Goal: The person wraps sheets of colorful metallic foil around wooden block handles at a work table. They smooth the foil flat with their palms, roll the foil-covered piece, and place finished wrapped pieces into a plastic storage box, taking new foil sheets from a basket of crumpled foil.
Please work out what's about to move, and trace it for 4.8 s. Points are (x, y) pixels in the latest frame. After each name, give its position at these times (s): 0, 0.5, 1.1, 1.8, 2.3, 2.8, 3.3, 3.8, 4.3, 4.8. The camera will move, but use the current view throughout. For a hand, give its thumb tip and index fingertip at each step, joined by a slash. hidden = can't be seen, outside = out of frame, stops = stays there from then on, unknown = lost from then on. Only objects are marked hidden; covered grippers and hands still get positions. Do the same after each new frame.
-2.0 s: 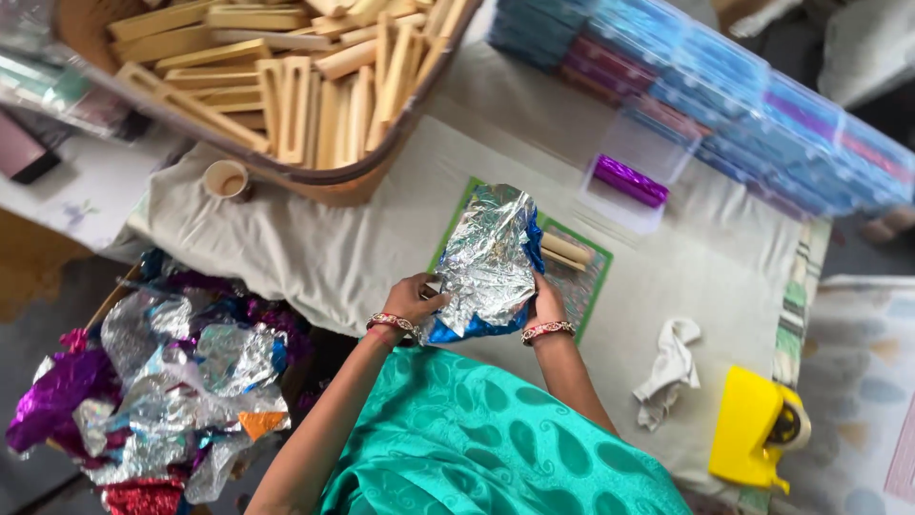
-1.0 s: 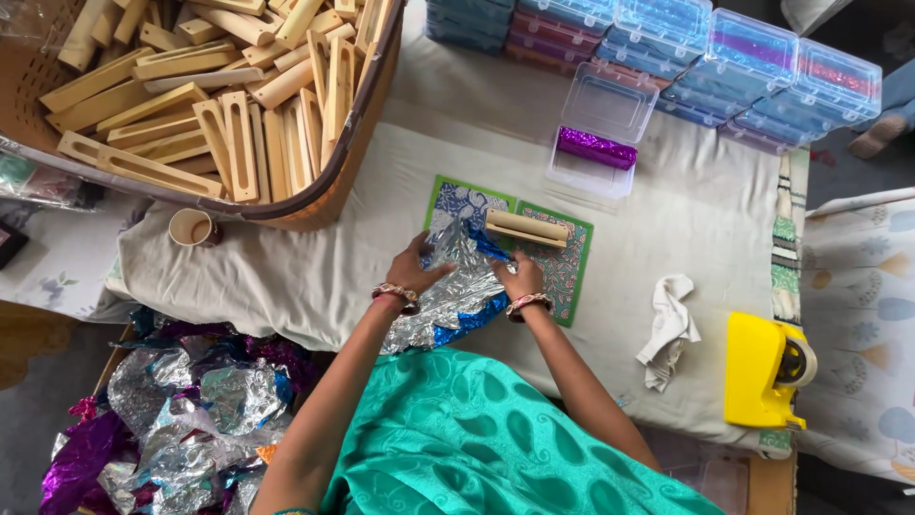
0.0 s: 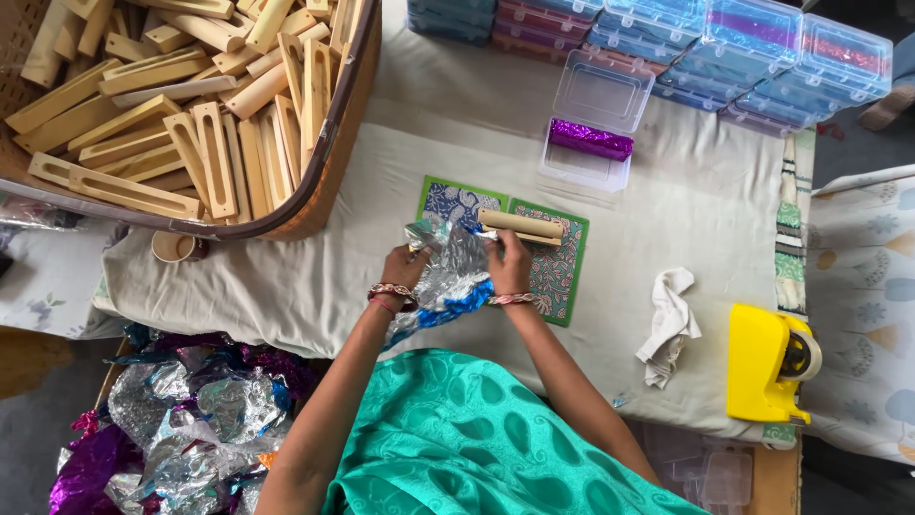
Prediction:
blue and silver foil sheet: (446, 275) (443, 259) (432, 254) (448, 248) (456, 258) (462, 283) (463, 274) (457, 288) (457, 264) (455, 267)
left hand: (428, 249)/(420, 257) (396, 216)/(394, 224) (357, 212)/(355, 220) (404, 262)/(369, 239) (395, 262)/(389, 252) (390, 269)/(393, 260) (403, 255)/(400, 259) (407, 277)/(399, 250) (386, 259)/(379, 246) (396, 296)/(396, 302)
right hand: (491, 240)/(496, 233) (510, 234)/(523, 219) (495, 311)/(498, 297) (482, 248)/(487, 253) (497, 250)/(500, 252) (511, 259)/(511, 251) (517, 266)/(506, 264) (502, 275)/(485, 252) (442, 261)/(433, 243) (430, 269)/(429, 243)

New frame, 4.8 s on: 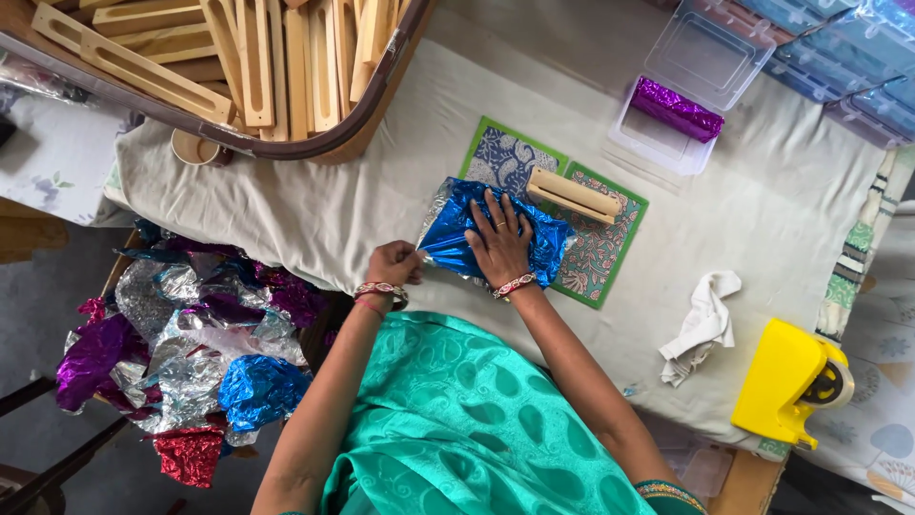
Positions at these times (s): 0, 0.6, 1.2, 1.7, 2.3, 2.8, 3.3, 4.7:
left hand: (423, 252)/(422, 257) (395, 239)/(392, 231) (426, 211)/(420, 198) (476, 226)/(468, 188) (482, 234)/(470, 190) (480, 234)/(468, 189) (478, 232)/(468, 191) (487, 247)/(463, 189)
right hand: (468, 233)/(472, 203) (455, 243)/(473, 201) (453, 247)/(470, 204) (471, 249)/(498, 206) (535, 298)/(544, 279) (551, 295)/(553, 298) (532, 302)/(538, 309) (530, 256)/(569, 234)

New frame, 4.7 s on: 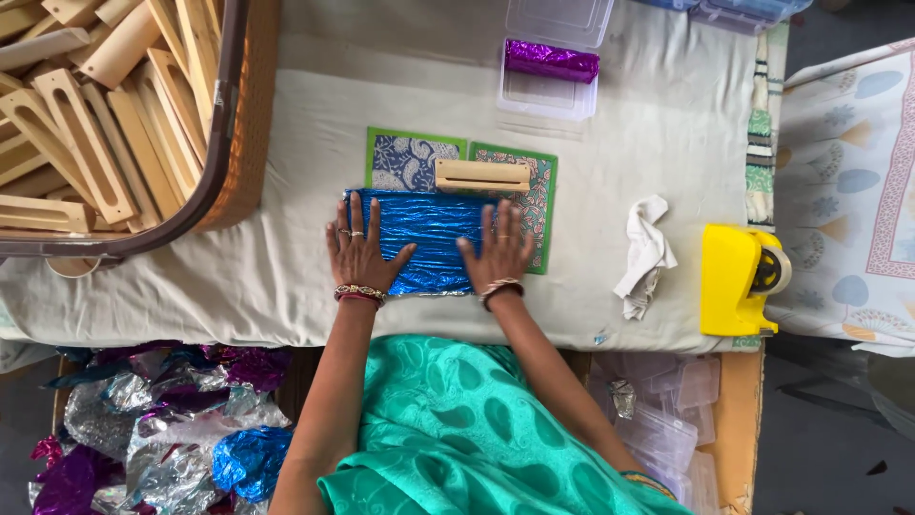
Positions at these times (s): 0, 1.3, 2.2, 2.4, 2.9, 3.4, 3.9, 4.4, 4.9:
blue and silver foil sheet: (426, 242) (433, 262) (461, 254) (454, 259) stops
slotted wooden block handle: (482, 176) (482, 176) (482, 176) (482, 176) (482, 176) (482, 176) (482, 176) (559, 174) (589, 195)
left hand: (415, 246)/(372, 197) (448, 239)/(417, 176) (416, 191)/(407, 215) (403, 200)/(395, 197) (463, 250)/(457, 209) (447, 243)/(449, 208) (466, 255)/(437, 199) stops
right hand: (462, 240)/(493, 205) (479, 252)/(489, 237) (502, 188)/(507, 192) (490, 192)/(493, 191) (518, 196)/(521, 189) (438, 241)/(451, 207) (516, 220)/(528, 184) (565, 198)/(566, 167) (475, 201)/(491, 183)

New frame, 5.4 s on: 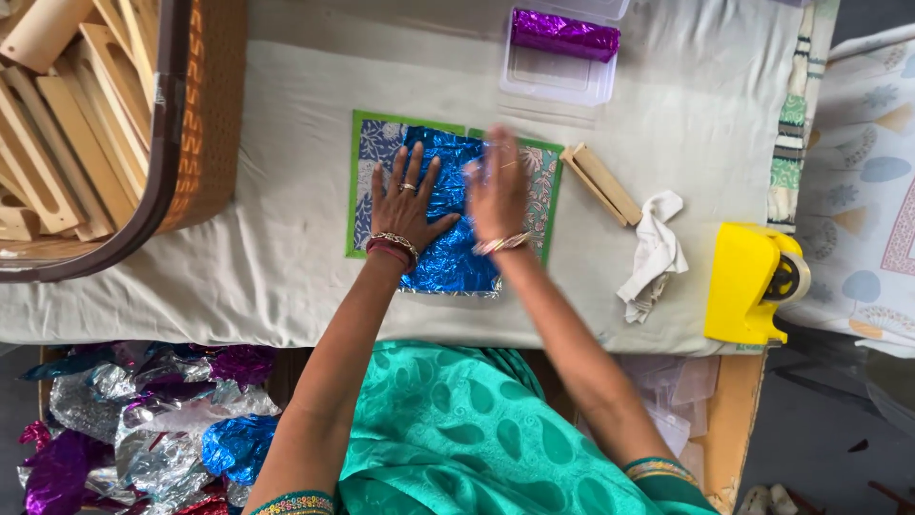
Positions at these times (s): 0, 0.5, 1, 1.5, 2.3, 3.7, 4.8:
left hand: (454, 217)/(435, 156) (457, 219)/(434, 155) (427, 233)/(406, 171) (421, 303)/(422, 259) (443, 201)/(432, 160) (453, 220)/(433, 168) (453, 219)/(432, 168)
right hand: (471, 164)/(491, 128) (465, 243)/(500, 208) (430, 187)/(447, 150) (429, 186)/(449, 148) (433, 184)/(449, 147) (597, 199)/(612, 169) (576, 192)/(610, 167)

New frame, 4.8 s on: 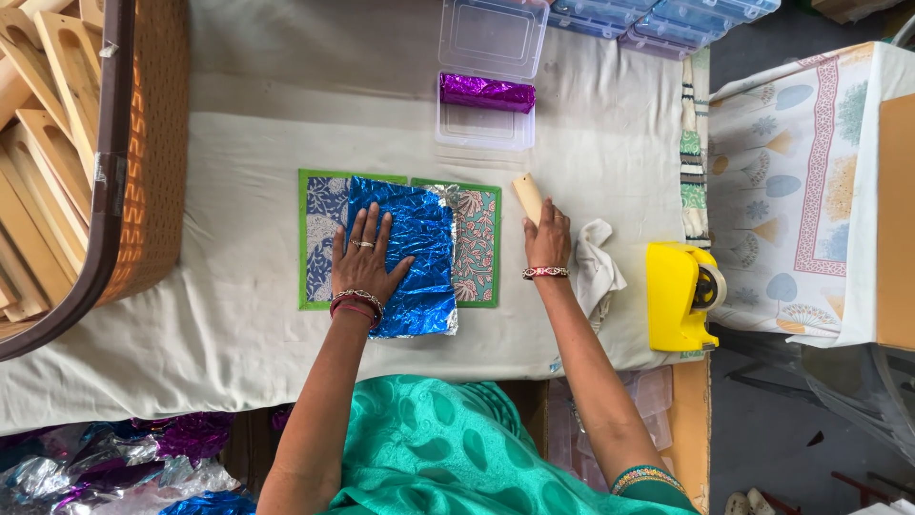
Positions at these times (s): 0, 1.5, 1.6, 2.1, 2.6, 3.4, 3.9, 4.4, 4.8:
slotted wooden block handle: (538, 212) (396, 210) (397, 209) (406, 206) (406, 203) (407, 203) (405, 208) (402, 213) (411, 218)
left hand: (413, 257)/(389, 213) (359, 238)/(331, 208) (351, 222)/(326, 194) (374, 217)/(371, 190) (372, 214)/(371, 188) (373, 213)/(369, 188) (372, 217)/(369, 189) (375, 224)/(374, 198) (367, 225)/(374, 213)
right hand: (524, 221)/(551, 196) (400, 228)/(390, 195) (401, 228)/(390, 195) (430, 227)/(431, 186) (438, 203)/(444, 172) (441, 188)/(444, 184) (437, 210)/(435, 198) (436, 219)/(434, 212) (444, 215)/(451, 208)

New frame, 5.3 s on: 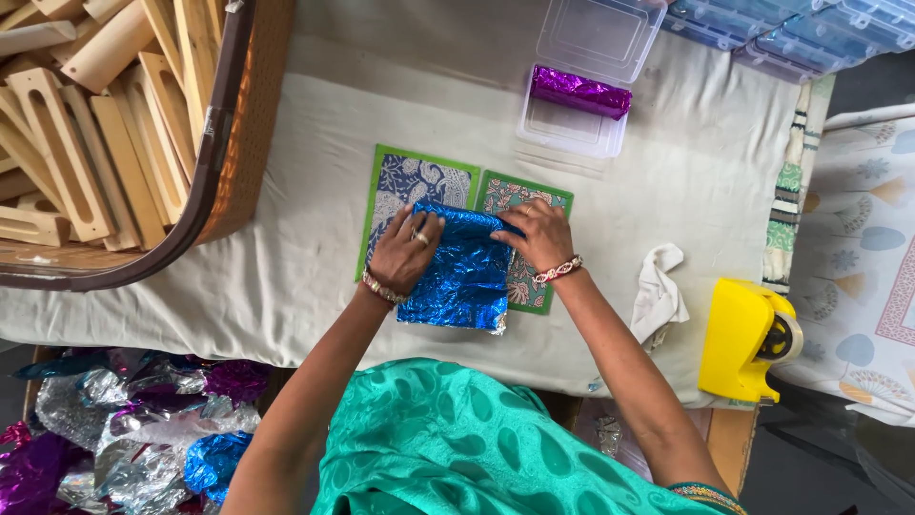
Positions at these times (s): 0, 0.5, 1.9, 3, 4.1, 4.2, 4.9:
slotted wooden block handle: (469, 222) (471, 227) (471, 231) (469, 243) (464, 261) (469, 264) (462, 269)
left hand: (427, 239)/(439, 221) (450, 236)/(445, 204) (453, 237)/(453, 204) (450, 247)/(447, 220) (419, 259)/(423, 230) (447, 265)/(446, 233) (443, 277)/(447, 257)
right hand: (493, 237)/(501, 217) (489, 244)/(501, 220) (494, 246)/(498, 227) (489, 260)/(491, 240) (482, 273)/(490, 255) (482, 276)/(490, 257) (473, 274)/(478, 239)

